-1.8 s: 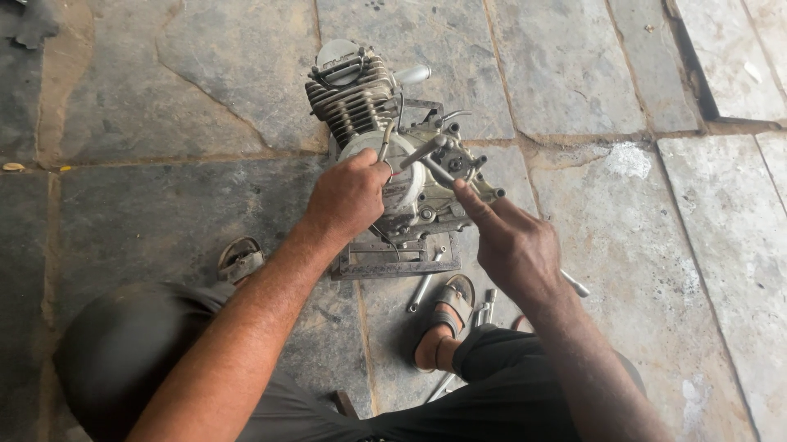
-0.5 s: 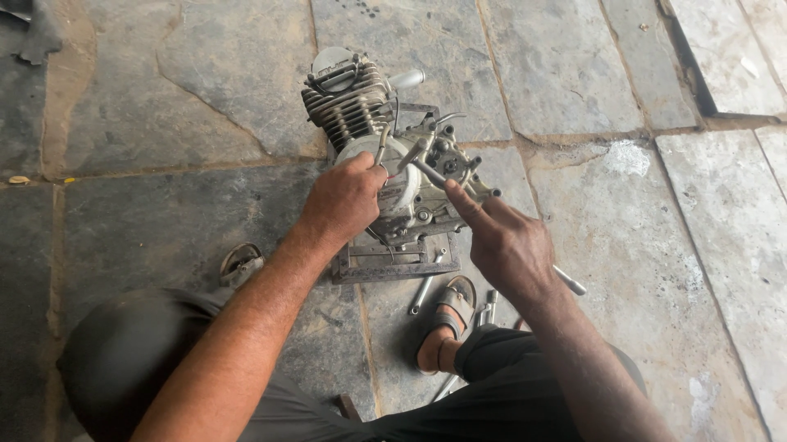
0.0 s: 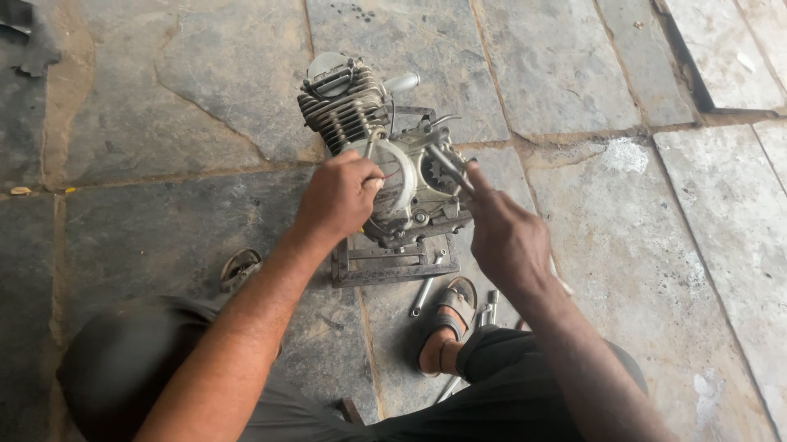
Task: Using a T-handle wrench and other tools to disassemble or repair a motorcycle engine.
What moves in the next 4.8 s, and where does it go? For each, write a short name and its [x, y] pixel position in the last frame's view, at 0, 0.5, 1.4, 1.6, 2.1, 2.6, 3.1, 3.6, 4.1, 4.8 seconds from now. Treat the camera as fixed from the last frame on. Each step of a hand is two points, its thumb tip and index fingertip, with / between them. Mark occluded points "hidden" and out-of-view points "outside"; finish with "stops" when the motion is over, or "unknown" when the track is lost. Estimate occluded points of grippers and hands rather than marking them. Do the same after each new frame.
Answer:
steel T-handle wrench: [465, 183] [447, 162] [444, 166] [451, 167] [493, 152] [533, 146] [476, 141] [451, 153] [426, 177] [443, 163]
thin engine wire lead: [369, 150] [392, 181] [398, 189] [403, 189] [366, 160] [354, 156] [350, 147] [360, 152] stops
left hand: [382, 180]/[379, 180] [390, 186]/[391, 189] [395, 195]/[397, 196] [397, 196]/[397, 198] [380, 196]/[373, 192] [368, 190]/[362, 187] [363, 172]/[355, 180] [382, 181]/[374, 186] stops
right hand: [474, 202]/[470, 168] [412, 189]/[412, 177] [409, 186]/[409, 186] [414, 187]/[414, 187] [452, 168]/[457, 168] [500, 153]/[501, 157] [485, 168]/[489, 135] [474, 182]/[463, 153] [478, 212]/[431, 180] [478, 199]/[453, 165]

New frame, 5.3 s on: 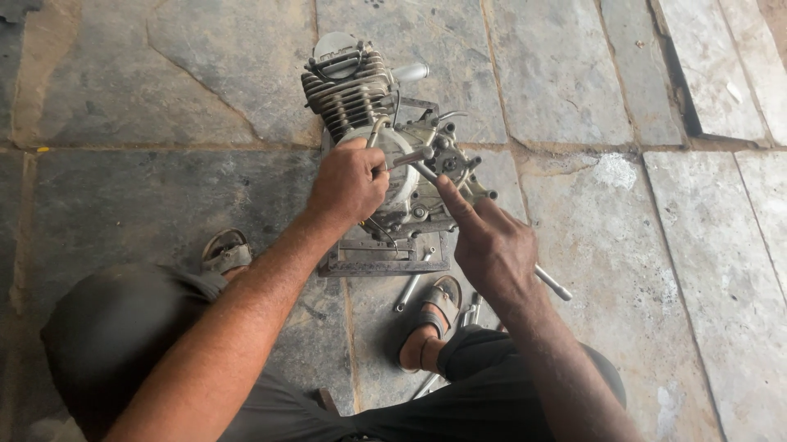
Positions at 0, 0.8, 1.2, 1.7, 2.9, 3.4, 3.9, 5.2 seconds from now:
steel T-handle wrench: [434, 178] [434, 175] [429, 173] [427, 169] [425, 173] [444, 161] stops
thin engine wire lead: [373, 136] [370, 135] [370, 136] [373, 134] [371, 134] [357, 131] [357, 137] [350, 140]
left hand: [384, 174]/[378, 178] [382, 174]/[376, 174] [379, 174]/[376, 175] [382, 174]/[375, 177] [378, 174]/[373, 178] [374, 164]/[361, 162] [374, 162]/[368, 159] [356, 170]/[359, 167]
right hand: [475, 218]/[442, 178] [474, 218]/[441, 174] [468, 216]/[434, 173] [465, 220]/[434, 168] [464, 219]/[435, 173] [471, 205]/[454, 162] [472, 202]/[462, 166] [468, 198]/[458, 163]

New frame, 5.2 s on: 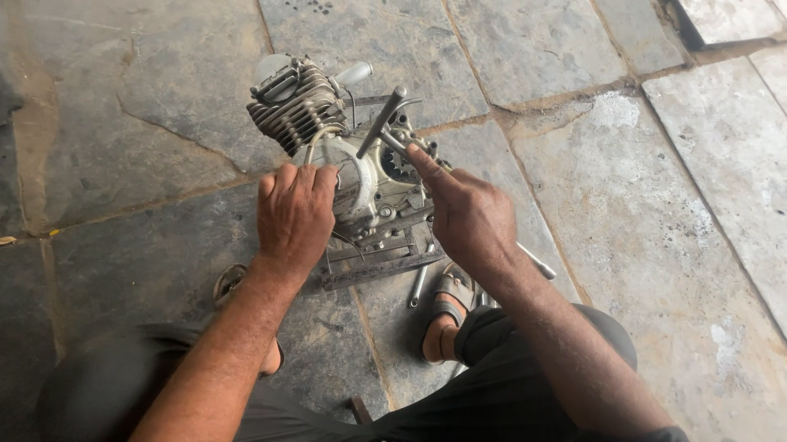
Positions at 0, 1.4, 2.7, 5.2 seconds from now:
steel T-handle wrench: [401, 149] [381, 171] [370, 177] [460, 209]
left hand: [323, 179]/[326, 176] [324, 176]/[324, 192] [330, 179]/[331, 183] unknown
right hand: [432, 180]/[411, 147] [427, 203]/[390, 168] [425, 214]/[378, 173] [389, 175]/[396, 172]

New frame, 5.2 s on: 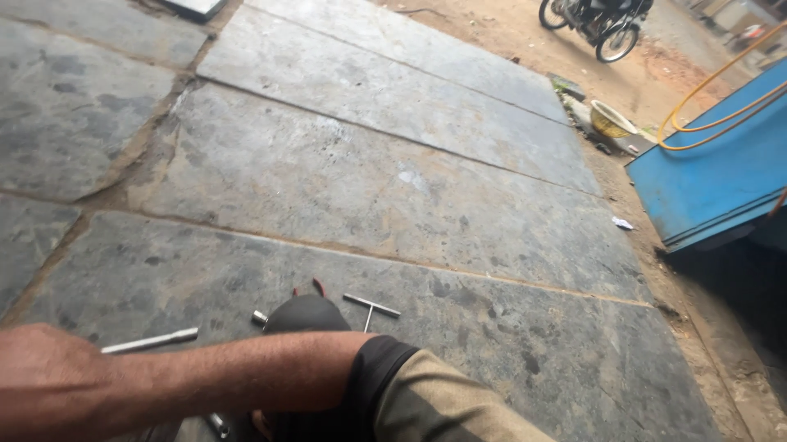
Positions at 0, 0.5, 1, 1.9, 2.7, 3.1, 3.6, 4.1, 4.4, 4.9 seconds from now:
steel T-handle wrench: [135, 345] [82, 329] outside outside [7, 317] outside outside outside outside outside

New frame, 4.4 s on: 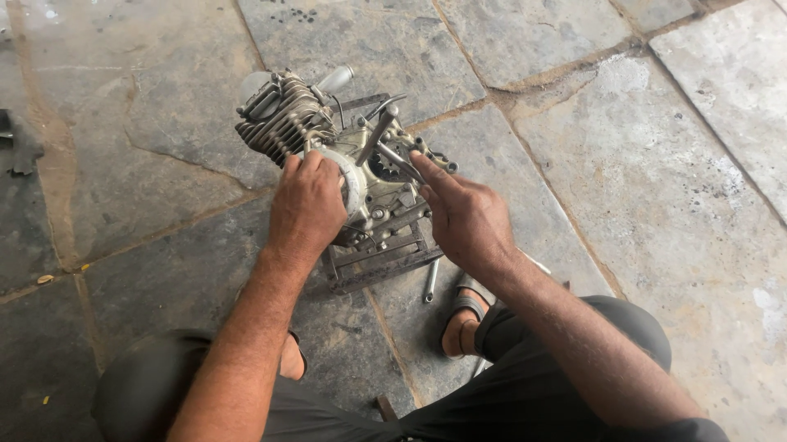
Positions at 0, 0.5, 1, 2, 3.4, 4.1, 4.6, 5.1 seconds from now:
steel T-handle wrench: [401, 162] [398, 160] [435, 144] [367, 188] [382, 158] [377, 164] [379, 165] [424, 131]
thin engine wire lead: [307, 145] [315, 149] [318, 144] [323, 148] [358, 185] [354, 187] [316, 176] [309, 148]
left hand: [338, 176]/[331, 177] [335, 178]/[336, 174] [350, 172]/[343, 173] [351, 177]/[351, 187] [354, 188]/[349, 174] [358, 194]/[351, 186] [336, 181]/[331, 175] [328, 175]/[333, 179]
right hand: [425, 188]/[416, 153] [421, 189]/[410, 158] [407, 175]/[406, 169] [372, 185]/[375, 190] [370, 176]/[375, 199] [367, 192]/[373, 198] [380, 188]/[381, 186] [429, 164]/[424, 154]

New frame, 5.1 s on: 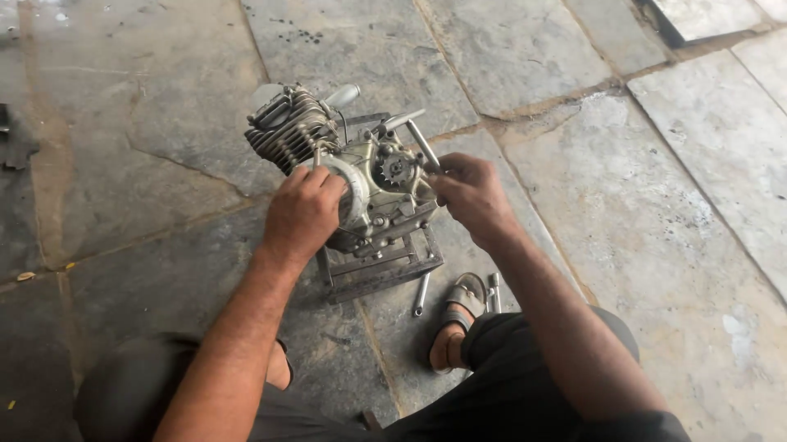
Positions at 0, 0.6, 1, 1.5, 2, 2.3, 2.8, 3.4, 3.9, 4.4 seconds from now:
steel T-handle wrench: [427, 150] [408, 166] [396, 170] [398, 169] [398, 168] [398, 169] [400, 166] [503, 111] [524, 104] [503, 121]
thin engine wire lead: [317, 157] [319, 158] [319, 158] [318, 158] [317, 157] [317, 157] [319, 156] [300, 163] [293, 177] [290, 153]
left hand: [333, 184]/[337, 188] [343, 185]/[337, 188] [342, 185]/[338, 187] [341, 184]/[338, 187] [340, 184]/[337, 187] [339, 183]/[336, 187] [341, 183]/[338, 186] [321, 220]/[327, 208] [320, 240]/[320, 237] [346, 186]/[337, 189]
right hand: [430, 181]/[425, 171] [430, 189]/[418, 170] [419, 195]/[403, 173] [420, 197]/[406, 174] [419, 195]/[405, 173] [419, 195]/[405, 173] [426, 189]/[410, 170] [505, 146]/[514, 109] [523, 141]/[536, 102] [504, 154]/[514, 116]

